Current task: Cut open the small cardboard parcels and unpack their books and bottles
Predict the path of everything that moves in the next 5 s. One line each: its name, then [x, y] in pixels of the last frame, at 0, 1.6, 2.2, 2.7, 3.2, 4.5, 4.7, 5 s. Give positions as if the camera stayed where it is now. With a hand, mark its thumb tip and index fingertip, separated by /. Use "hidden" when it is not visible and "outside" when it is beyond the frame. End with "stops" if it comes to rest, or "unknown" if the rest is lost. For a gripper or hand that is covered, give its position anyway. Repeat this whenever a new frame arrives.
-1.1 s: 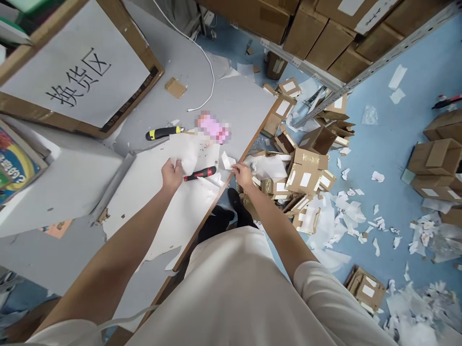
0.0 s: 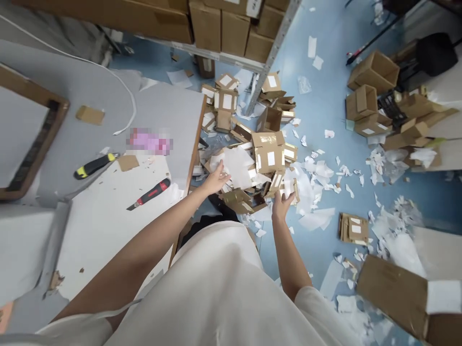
left hand: [232, 176]/[224, 162] outside outside outside outside unknown

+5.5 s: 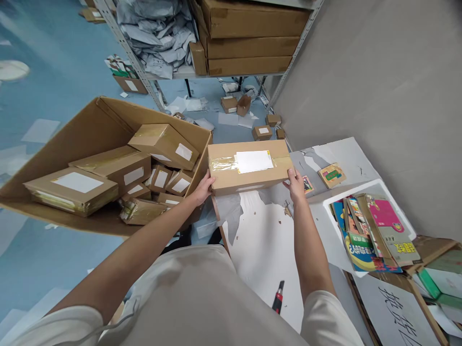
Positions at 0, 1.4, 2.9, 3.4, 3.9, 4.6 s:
long taped cardboard parcel with white label: [164, 145] [154, 140] [117, 151] [33, 168] [188, 261] [265, 205]
left hand: [215, 178]/[217, 168] [131, 140]/[125, 142] [83, 140]/[89, 139] unknown
right hand: [291, 169]/[289, 166] [160, 155]/[159, 151] [144, 160]/[159, 156] [116, 192]/[141, 170] [279, 291]/[273, 257] [310, 214]/[303, 208]

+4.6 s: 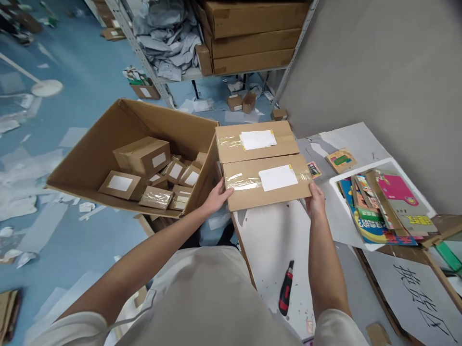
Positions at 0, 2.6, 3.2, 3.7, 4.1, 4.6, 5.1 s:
smaller taped cardboard parcel with white labels: [142, 156] [123, 182] [241, 312] [290, 269] [309, 270] [303, 263] [292, 261]
left hand: [236, 189]/[230, 175] [98, 170]/[119, 161] [217, 285]/[235, 258] [270, 239]/[278, 227] [295, 241]/[298, 228] [270, 241]/[272, 232] [279, 225]/[278, 218]
right hand: [311, 185]/[305, 183] [138, 241]/[167, 220] outside [291, 330]/[296, 322] [310, 331]/[312, 322] [290, 310]/[293, 308] [314, 308]/[302, 301]

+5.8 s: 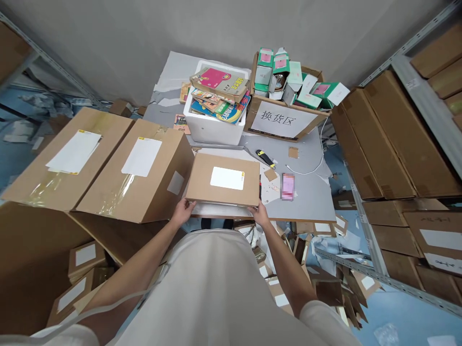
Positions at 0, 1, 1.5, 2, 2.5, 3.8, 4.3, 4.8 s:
smaller taped cardboard parcel with white labels: [224, 180] [226, 171] [225, 170] [225, 182] [225, 180] [225, 170] stops
red and black utility knife: [251, 198] [251, 198] hidden hidden hidden [259, 190] [240, 180] [213, 166]
left hand: [198, 201]/[195, 198] [202, 190]/[196, 176] [203, 189]/[198, 188] [201, 179]/[199, 179] [197, 190]/[194, 180] [199, 175]/[190, 168] [220, 189]/[215, 172] [220, 189]/[215, 173]
right hand: [248, 207]/[250, 198] [260, 185]/[255, 180] [246, 195]/[250, 186] [259, 179]/[256, 188] [262, 188]/[259, 184] [255, 197]/[262, 190] unknown

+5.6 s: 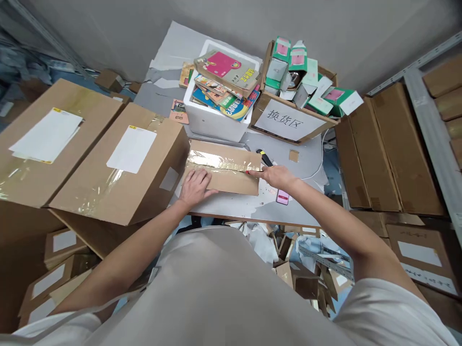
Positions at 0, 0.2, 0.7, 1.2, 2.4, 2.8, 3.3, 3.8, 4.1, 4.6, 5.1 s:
smaller taped cardboard parcel with white labels: [222, 168] [223, 169] [226, 170] [226, 171] [225, 168] [225, 169] [231, 176] [230, 177] [233, 179] [227, 178] [228, 176]
red and black utility knife: [256, 174] [274, 177] [274, 187] [269, 184] [276, 209] [259, 202] [264, 179] [248, 227] [256, 219] [272, 177] [273, 193]
left hand: [218, 192]/[213, 175] [217, 190]/[213, 176] [229, 198]/[224, 163] [231, 197]/[227, 163] [230, 193]/[227, 160] [214, 148]/[210, 141] [207, 194]/[204, 187] [230, 147]/[228, 132] [221, 148]/[217, 138] [199, 191]/[187, 176] [227, 199]/[220, 169]
right hand: [268, 176]/[250, 172] [281, 181]/[265, 175] [277, 189]/[279, 177] [272, 187]/[271, 175] [279, 215]/[277, 201] [263, 200]/[262, 196] [264, 177]/[262, 174] [248, 227]/[246, 217] [258, 218]/[258, 209] [272, 176]/[270, 172] [273, 195]/[274, 182]

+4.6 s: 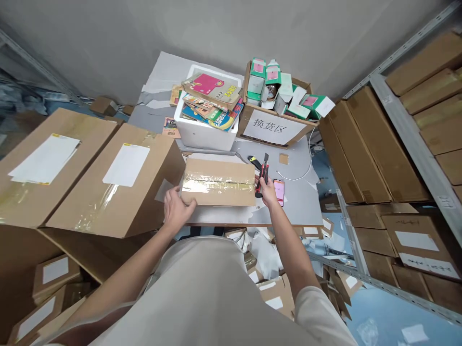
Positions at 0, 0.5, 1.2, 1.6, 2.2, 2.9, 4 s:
smaller taped cardboard parcel with white labels: [219, 184] [220, 182] [218, 181] [219, 180] [218, 182] [218, 183] [223, 195]
red and black utility knife: [262, 179] [265, 194] [266, 192] [260, 195] [265, 196] [260, 206] [266, 187]
left hand: [193, 199]/[180, 186] [221, 204]/[212, 176] [223, 204]/[211, 176] [225, 203]/[210, 175] [224, 205]/[210, 176] [225, 205]/[210, 177] [190, 182]/[190, 184]
right hand: [261, 177]/[260, 175] [265, 196]/[265, 183] [268, 197]/[263, 183] [262, 205]/[261, 190] [268, 206]/[269, 191] [265, 220]/[262, 201] [257, 190]/[262, 189]

